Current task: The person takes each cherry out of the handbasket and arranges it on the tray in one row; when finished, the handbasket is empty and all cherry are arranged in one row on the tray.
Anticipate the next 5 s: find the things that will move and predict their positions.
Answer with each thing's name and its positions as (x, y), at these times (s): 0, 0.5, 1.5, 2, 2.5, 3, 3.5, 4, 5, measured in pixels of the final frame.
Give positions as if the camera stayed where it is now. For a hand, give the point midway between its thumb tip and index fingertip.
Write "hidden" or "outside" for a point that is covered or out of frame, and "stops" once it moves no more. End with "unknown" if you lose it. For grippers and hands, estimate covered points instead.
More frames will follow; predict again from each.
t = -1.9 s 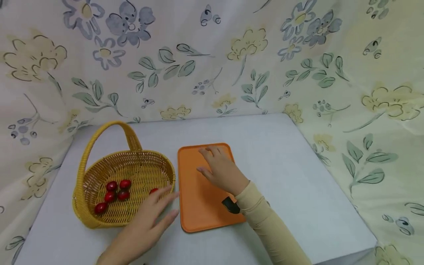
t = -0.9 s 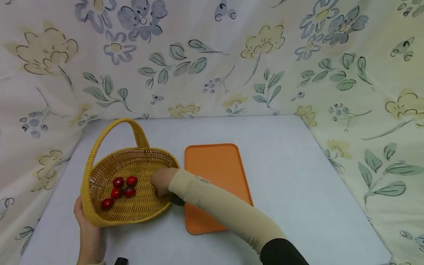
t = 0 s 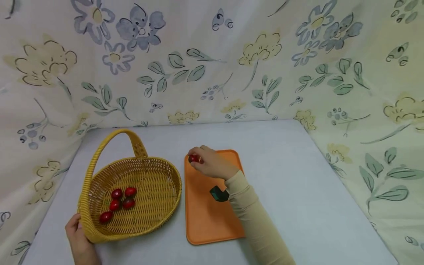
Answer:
red cherry: (131, 192) (131, 192) (131, 192) (131, 192) (127, 193) (128, 192) (180, 162) (203, 163) (200, 164)
right hand: (187, 163) (191, 165) (186, 160) (148, 181) (123, 197) (127, 196) (177, 166) (203, 164) (200, 165)

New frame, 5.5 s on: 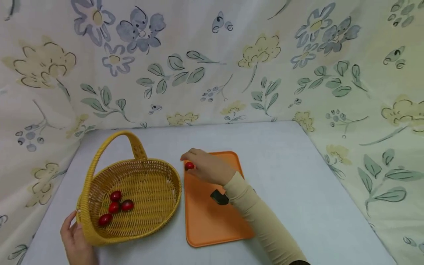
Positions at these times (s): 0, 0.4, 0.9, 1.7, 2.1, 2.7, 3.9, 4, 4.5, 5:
dark red cherry: (127, 205) (127, 205) (124, 207) (136, 191) (174, 169) (210, 160) (210, 164) (210, 164) (208, 167) (208, 167)
right hand: (183, 169) (126, 201) (122, 213) (134, 194) (169, 174) (207, 162) (207, 168) (207, 168) (201, 163) (137, 185)

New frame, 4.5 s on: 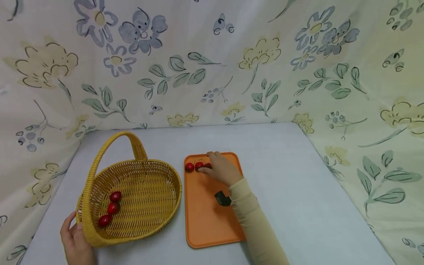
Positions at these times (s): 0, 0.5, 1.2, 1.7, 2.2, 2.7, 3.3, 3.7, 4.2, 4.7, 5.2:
red cherry: (115, 197) (115, 197) (115, 199) (114, 200) (124, 181) (191, 158) (225, 157) (222, 164) stops
right hand: (201, 164) (137, 186) (117, 197) (112, 204) (121, 187) (183, 160) (221, 157) (217, 164) stops

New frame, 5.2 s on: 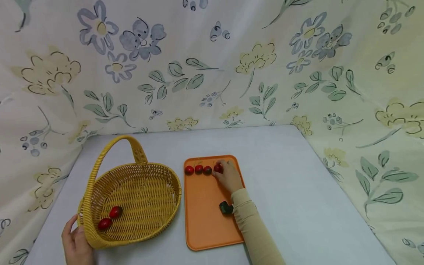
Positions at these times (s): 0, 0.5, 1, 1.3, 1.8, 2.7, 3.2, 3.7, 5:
red cherry: (116, 212) (116, 212) (116, 212) (116, 212) (113, 213) (129, 199) (177, 176) (217, 161) (224, 166)
right hand: (214, 168) (211, 166) (131, 198) (112, 212) (111, 217) (126, 203) (173, 180) (216, 162) (223, 168)

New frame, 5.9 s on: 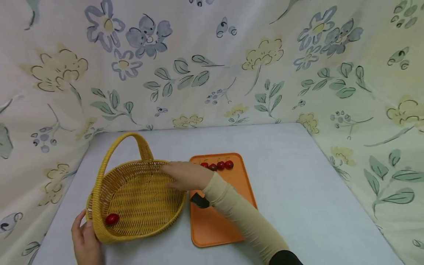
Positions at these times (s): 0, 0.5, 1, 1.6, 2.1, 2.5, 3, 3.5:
red cherry: (112, 219) (112, 219) (109, 219) (117, 209) (173, 177) (230, 160) (240, 163) (238, 164)
right hand: (160, 183) (110, 224) (105, 224) (112, 215) (168, 179) (223, 163) (236, 163) (235, 165)

